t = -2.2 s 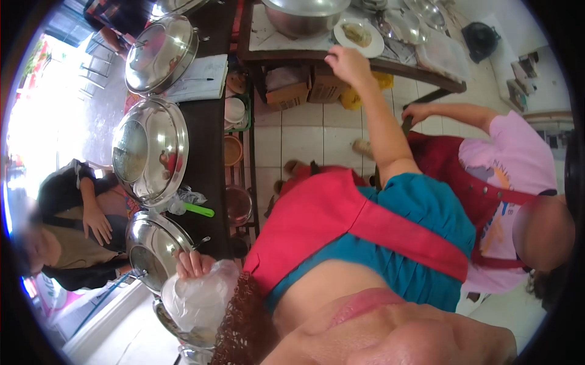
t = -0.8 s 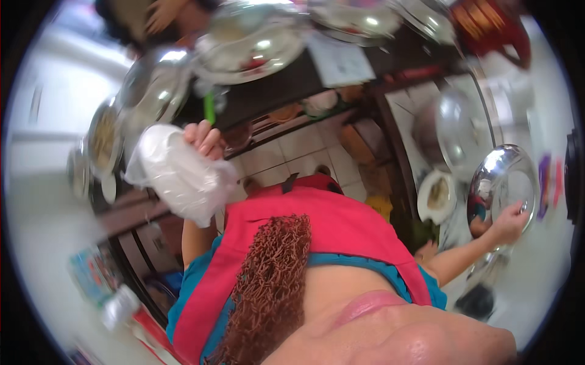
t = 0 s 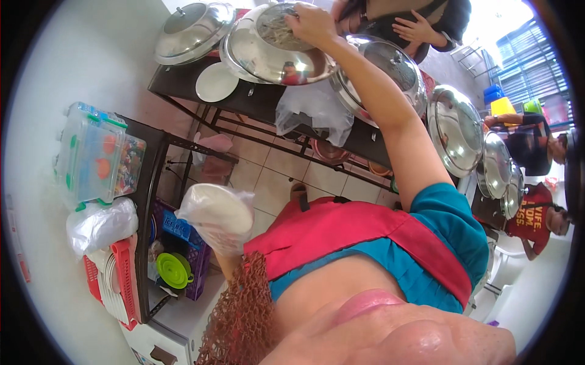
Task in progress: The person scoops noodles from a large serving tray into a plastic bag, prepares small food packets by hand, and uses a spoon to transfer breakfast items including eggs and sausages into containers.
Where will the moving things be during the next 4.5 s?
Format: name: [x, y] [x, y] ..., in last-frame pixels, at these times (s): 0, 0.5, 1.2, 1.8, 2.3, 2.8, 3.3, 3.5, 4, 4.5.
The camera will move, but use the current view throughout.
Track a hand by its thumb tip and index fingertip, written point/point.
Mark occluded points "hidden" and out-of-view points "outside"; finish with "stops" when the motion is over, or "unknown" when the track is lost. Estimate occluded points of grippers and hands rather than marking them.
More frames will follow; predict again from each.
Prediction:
domed steel lid with glass center: [381, 79] [381, 79] [377, 81] [477, 134] [442, 304] [435, 328] [426, 332] [432, 330] [439, 324] [439, 324]
small white plate: [219, 211] [216, 198] [241, 155] [269, 104] [381, 129] [427, 158] [427, 169] [428, 168] [380, 155] [328, 150]
clear plastic food bag: [217, 217] [212, 205] [236, 160] [268, 104] [379, 127] [427, 157] [427, 168] [428, 166] [375, 163] [323, 158]
green plastic pasta server: [404, 142] [404, 142] [404, 142] [404, 142] [404, 142] [404, 142] [404, 142] [404, 142] [404, 142] [416, 123]
left hand: [244, 203]/[222, 191] [226, 191]/[212, 179] [252, 150]/[243, 135] [297, 141]/[295, 128] [392, 167]/[389, 154] [428, 194]/[427, 182] [429, 191]/[428, 177] [429, 185]/[428, 169] [388, 161]/[383, 135] [331, 144]/[337, 133]
right hand: [288, 16]/[298, 13] [267, 17]/[276, 15] [380, 52]/[398, 48] [488, 135]/[493, 141] [451, 300]/[449, 303] [438, 333]/[436, 334] [426, 338]/[425, 339] [429, 334]/[428, 337] [389, 230]/[389, 225] [398, 146]/[411, 137]

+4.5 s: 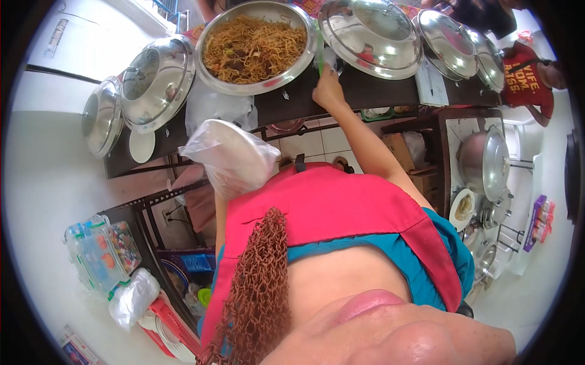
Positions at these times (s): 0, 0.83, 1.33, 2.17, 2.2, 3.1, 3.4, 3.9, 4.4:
small white plate: [232, 146] [283, 108] [320, 108] [329, 116] [322, 111] [281, 114] [235, 143] hidden hidden
clear plastic food bag: [232, 156] [280, 116] [315, 115] [325, 122] [319, 117] [281, 120] [237, 153] hidden hidden
green plastic pasta server: [320, 53] [349, 113] [384, 128] [400, 141] [398, 141] [329, 51] [311, 30] [282, 36] [255, 6]
crumpled clear plastic wrapper: [327, 55] [349, 116] [374, 113] [381, 138] [378, 136] [315, 73] [304, 80] [318, 79] [318, 79]
left hand: [229, 141]/[233, 125] [292, 115]/[290, 101] [309, 109]/[307, 97] [315, 114]/[315, 101] [313, 109]/[314, 97] [279, 131]/[259, 113] [236, 171]/[213, 163] unknown
right hand: [318, 86]/[326, 69] [381, 153]/[381, 145] [415, 144]/[410, 137] [425, 153]/[421, 145] [426, 154]/[423, 147] [322, 78]/[315, 77] [321, 66]/[322, 67] [309, 46]/[307, 40] [289, 2]/[273, 2]

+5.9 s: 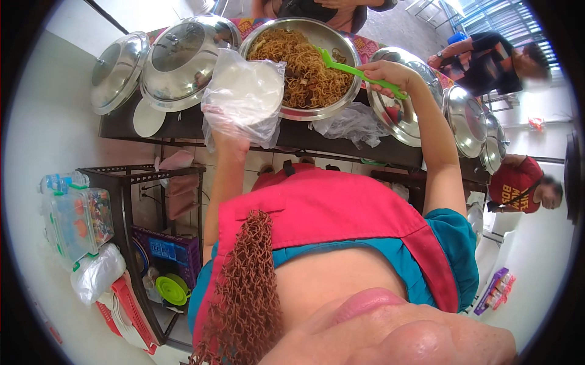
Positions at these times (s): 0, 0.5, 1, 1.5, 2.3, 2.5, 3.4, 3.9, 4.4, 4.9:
small white plate: [247, 91] [262, 68] [260, 74] [259, 84] [261, 84] [258, 85] [259, 86] [260, 84] [260, 84] [269, 69]
clear plastic food bag: [244, 99] [263, 73] [260, 78] [258, 88] [260, 90] [257, 91] [258, 91] [259, 90] [258, 89] [269, 75]
green plastic pasta server: [356, 73] [349, 62] [320, 34] [330, 50] [329, 42] [339, 52] [333, 45] [343, 44] [365, 84] [355, 73]
portion of fried noodles: hidden [287, 50] [268, 69] [264, 78] [265, 80] [261, 81] [263, 81] [265, 80] [265, 80] [284, 56]
left hand: [211, 102]/[228, 90] [248, 70]/[249, 62] [234, 78]/[241, 69] [228, 92]/[239, 80] [227, 95]/[241, 82] [228, 95]/[241, 82] [227, 96]/[240, 85] [225, 94]/[243, 82] [225, 91]/[242, 78] [240, 68]/[255, 57]
right hand: [367, 75]/[355, 72] [364, 64]/[349, 60] [374, 54]/[349, 38] [366, 65]/[345, 52] [361, 50]/[341, 45] [380, 65]/[357, 57] [365, 50]/[348, 47] [376, 56]/[359, 49] [369, 88]/[356, 81] [364, 80]/[347, 70]

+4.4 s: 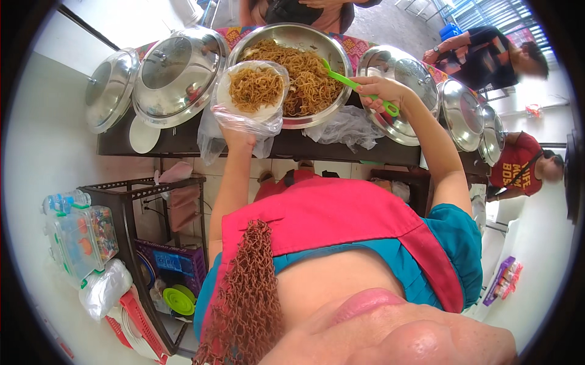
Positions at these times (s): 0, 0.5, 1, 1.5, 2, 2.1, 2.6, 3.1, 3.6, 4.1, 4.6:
small white plate: [250, 94] [258, 79] [264, 72] [248, 77] [242, 85] [242, 84] [220, 83] [220, 79] [226, 79] [231, 80] [230, 82]
clear plastic food bag: [250, 99] [259, 85] [264, 77] [247, 81] [240, 90] [240, 89] [219, 89] [218, 85] [224, 85] [229, 85] [229, 88]
green plastic pasta server: [356, 87] [344, 78] [300, 75] [349, 62] [328, 62] [330, 59] [316, 58] [305, 55] [308, 56] [351, 73] [342, 47]
portion of fried noodles: [255, 89] [272, 66] [269, 66] [249, 72] [243, 81] [242, 81] [221, 79] [222, 73] [227, 75] stops
left hand: [216, 104]/[232, 90] [229, 80]/[244, 68] [231, 69]/[246, 55] [218, 77]/[231, 63] [208, 89]/[223, 74] [210, 87]/[223, 74] [189, 91]/[200, 78] [190, 85]/[198, 72] [195, 83]/[205, 70] [200, 82]/[211, 71] [199, 85]/[209, 73]
right hand: [360, 91]/[347, 84] [353, 85]/[336, 75] [352, 96]/[315, 75] [388, 85]/[372, 67] [350, 75]/[341, 67] [354, 70]/[342, 61] [338, 79]/[335, 67] [328, 59]/[311, 50] [350, 68]/[328, 56] [362, 77]/[348, 73] [376, 65]/[355, 46]

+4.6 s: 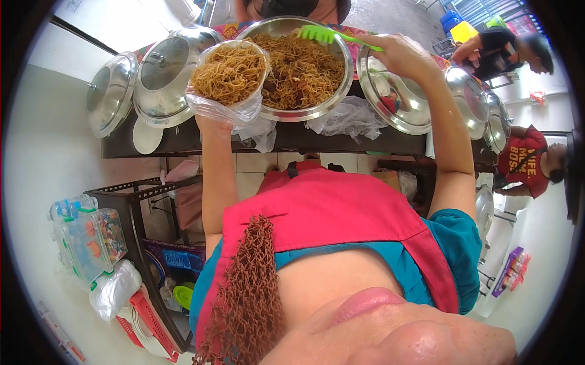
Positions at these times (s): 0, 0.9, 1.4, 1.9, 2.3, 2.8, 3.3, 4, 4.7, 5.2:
small white plate: [229, 78] [222, 90] [230, 83] [232, 84] [237, 82] [261, 70] [267, 64] [259, 63] [270, 77] [258, 91]
clear plastic food bag: [228, 83] [222, 96] [229, 90] [232, 90] [236, 88] [261, 74] [266, 70] [259, 69] [265, 55] [268, 48]
green plastic pasta server: [340, 36] [364, 54] [338, 38] [342, 64] [358, 47] [301, 35] [327, 26] [357, 76] stops
portion of fried noodles: [229, 74] [222, 86] [230, 80] [233, 81] [239, 79] [262, 64] [268, 58] [259, 55] [265, 53] [268, 49]
left hand: [197, 82]/[207, 70] [188, 98]/[202, 82] [191, 92]/[207, 77] [197, 90]/[213, 75] [205, 83]/[218, 69] [228, 65]/[244, 50] [233, 61]/[250, 45] [225, 67]/[239, 51] [231, 72]/[235, 62] [230, 58]/[232, 50]
right hand: [376, 53]/[354, 35] [377, 60]/[361, 55] [364, 50]/[346, 39] [355, 71]/[341, 63] [378, 58]/[362, 50] [352, 61]/[330, 38] [372, 67]/[355, 39] [296, 97]/[292, 107] [306, 37]/[303, 39] [307, 15]/[305, 20]

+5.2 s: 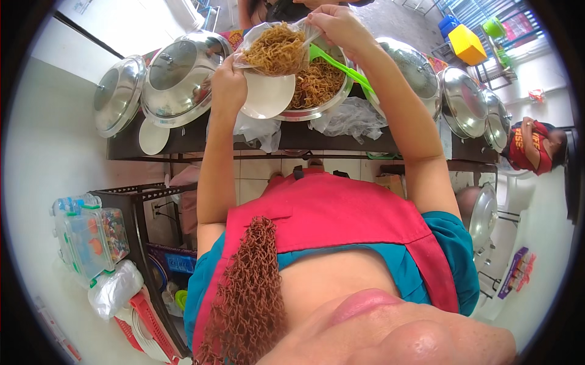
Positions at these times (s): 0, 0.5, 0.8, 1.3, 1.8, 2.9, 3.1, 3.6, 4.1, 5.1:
small white plate: [264, 90] [241, 92] [256, 97] [346, 155] [430, 170] [453, 189] stops
clear plastic food bag: [274, 49] [276, 52] [274, 61] [404, 188] [449, 238] [454, 249] [463, 256] [463, 273] [449, 289] [439, 259]
portion of fried noodles: [274, 50] [275, 61] [329, 110] [400, 194] [446, 240] [451, 251] [459, 255] [456, 276] [447, 289] hidden
left hand: [238, 58]/[240, 51] [228, 52]/[231, 46] [241, 51]/[246, 46] [361, 131]/[357, 126] [431, 163]/[430, 159] [446, 243]/[461, 232] [455, 258]/[460, 258] [456, 272]/[456, 267] [452, 291]/[451, 289] [445, 257]/[445, 254]
right hand: [310, 18]/[307, 23] [314, 10]/[315, 16] [285, 52]/[298, 42] [418, 176]/[415, 173] [454, 237]/[452, 236] [461, 257]/[460, 255] [474, 272]/[475, 271] [472, 287]/[478, 285] [452, 296]/[450, 294] [444, 254]/[444, 254]

